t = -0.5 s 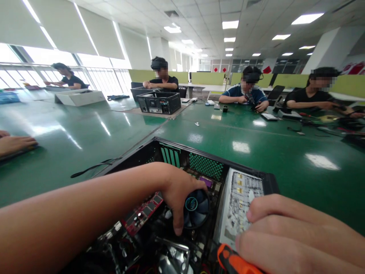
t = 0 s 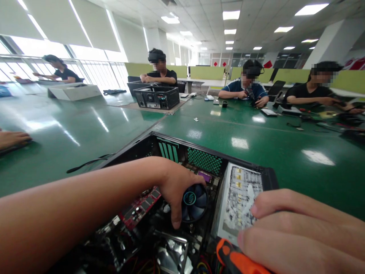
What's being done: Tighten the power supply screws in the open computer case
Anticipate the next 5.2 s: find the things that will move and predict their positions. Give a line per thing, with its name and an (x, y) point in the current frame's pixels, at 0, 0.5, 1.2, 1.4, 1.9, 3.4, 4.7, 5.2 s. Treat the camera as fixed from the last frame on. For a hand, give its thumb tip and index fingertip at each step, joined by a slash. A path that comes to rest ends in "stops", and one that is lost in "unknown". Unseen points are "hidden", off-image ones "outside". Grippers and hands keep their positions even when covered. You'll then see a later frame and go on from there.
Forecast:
orange and black screwdriver: hidden (229, 189) (217, 176) (217, 177) (216, 180) (215, 175) (215, 172) (214, 179)
left hand: (173, 226)/(206, 191) (171, 227)/(204, 194) (169, 226)/(206, 186) (169, 226)/(205, 187) (169, 228)/(206, 183) (169, 229)/(206, 186) (168, 224)/(206, 186) (169, 224)/(207, 183)

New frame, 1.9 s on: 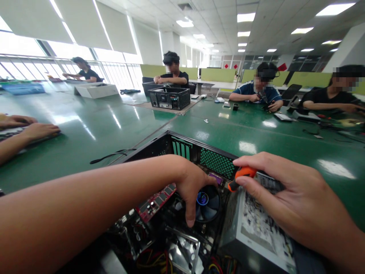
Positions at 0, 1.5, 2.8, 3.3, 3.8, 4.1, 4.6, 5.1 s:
orange and black screwdriver: (239, 179) (238, 174) (238, 171) (238, 178) (238, 172) (236, 173) stops
right hand: (246, 183)/(238, 169) (248, 177)/(235, 160) (246, 177)/(234, 160) (247, 182)/(234, 165) (251, 176)/(237, 156) (249, 178)/(236, 162) (246, 180)/(235, 165) (252, 182)/(238, 164)

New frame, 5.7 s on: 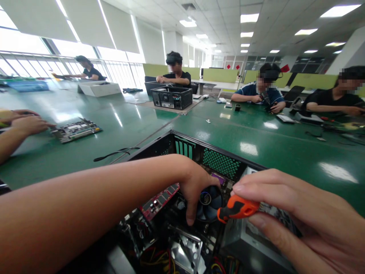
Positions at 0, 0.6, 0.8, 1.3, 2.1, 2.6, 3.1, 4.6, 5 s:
orange and black screwdriver: (231, 209) (229, 211) (229, 211) (229, 211) (229, 207) (229, 208) (235, 204) (244, 175) (243, 175)
left hand: (191, 225)/(221, 200) (192, 221)/(222, 196) (191, 219)/(222, 196) (191, 217)/(221, 196) (191, 218)/(217, 210) (191, 220)/(218, 208) (191, 218)/(222, 196) (190, 216)/(224, 186) (191, 220)/(224, 185)
right hand: (256, 218)/(238, 202) (255, 223)/(238, 203) (255, 222)/(238, 203) (254, 225)/(236, 203) (252, 227)/(233, 196) (251, 221)/(230, 190) (260, 216)/(243, 187) (255, 179)/(240, 160) (254, 180)/(239, 163)

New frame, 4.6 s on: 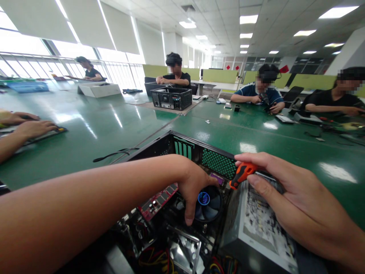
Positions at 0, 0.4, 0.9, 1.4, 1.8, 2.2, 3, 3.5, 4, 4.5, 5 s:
orange and black screwdriver: (240, 175) (240, 176) (241, 178) (240, 172) (239, 173) (240, 176) (239, 175) (239, 175) (239, 175) (224, 207) (225, 217)
left hand: (188, 216)/(222, 187) (189, 221)/(222, 185) (188, 216)/(222, 184) (188, 216)/(222, 186) (191, 227)/(223, 188) (206, 218)/(221, 189) (212, 211)/(220, 188) (201, 189)/(221, 189) (198, 194)/(221, 188) (208, 189)/(221, 191) (213, 199)/(220, 193)
right hand: (252, 179)/(236, 160) (251, 180)/(236, 163) (245, 181)/(240, 166) (254, 174)/(241, 153) (254, 177)/(240, 159) (252, 180)/(239, 161) (252, 182)/(239, 163) (252, 180)/(238, 163) (252, 181)/(239, 163) (247, 220)/(229, 196) (254, 232)/(230, 208)

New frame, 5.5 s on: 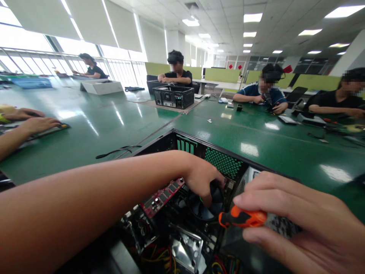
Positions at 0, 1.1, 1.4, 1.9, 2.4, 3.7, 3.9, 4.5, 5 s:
orange and black screwdriver: (234, 218) (245, 175) (244, 175) (245, 180) (245, 175) (247, 180) stops
left hand: (209, 206)/(225, 194) (192, 224)/(227, 191) (192, 224)/(226, 190) (193, 224)/(225, 192) (194, 224)/(226, 190) (193, 221)/(226, 190) (192, 216)/(226, 190) (193, 219)/(226, 189) (193, 220)/(226, 189)
right hand: (253, 237)/(239, 213) (259, 179)/(249, 159) (260, 180)/(249, 163) (252, 186)/(252, 170) (260, 179)/(243, 164) (250, 187)/(251, 174) (253, 183)/(249, 170) stops

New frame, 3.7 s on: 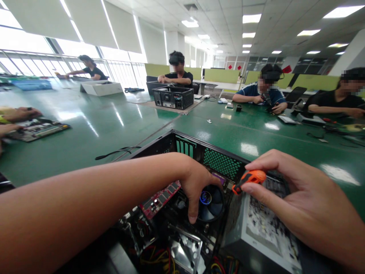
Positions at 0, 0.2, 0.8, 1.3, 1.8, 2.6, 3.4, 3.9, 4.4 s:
orange and black screwdriver: (245, 181) (244, 179) (243, 179) (244, 179) (245, 180) (246, 179) (244, 180) (244, 180) (240, 187)
left hand: (191, 223)/(225, 190) (191, 218)/(225, 191) (191, 220)/(225, 190) (191, 221)/(225, 190) (212, 197)/(218, 192) (210, 202)/(205, 199) (209, 204)/(205, 199) (208, 203)/(204, 200) (206, 204)/(202, 199)

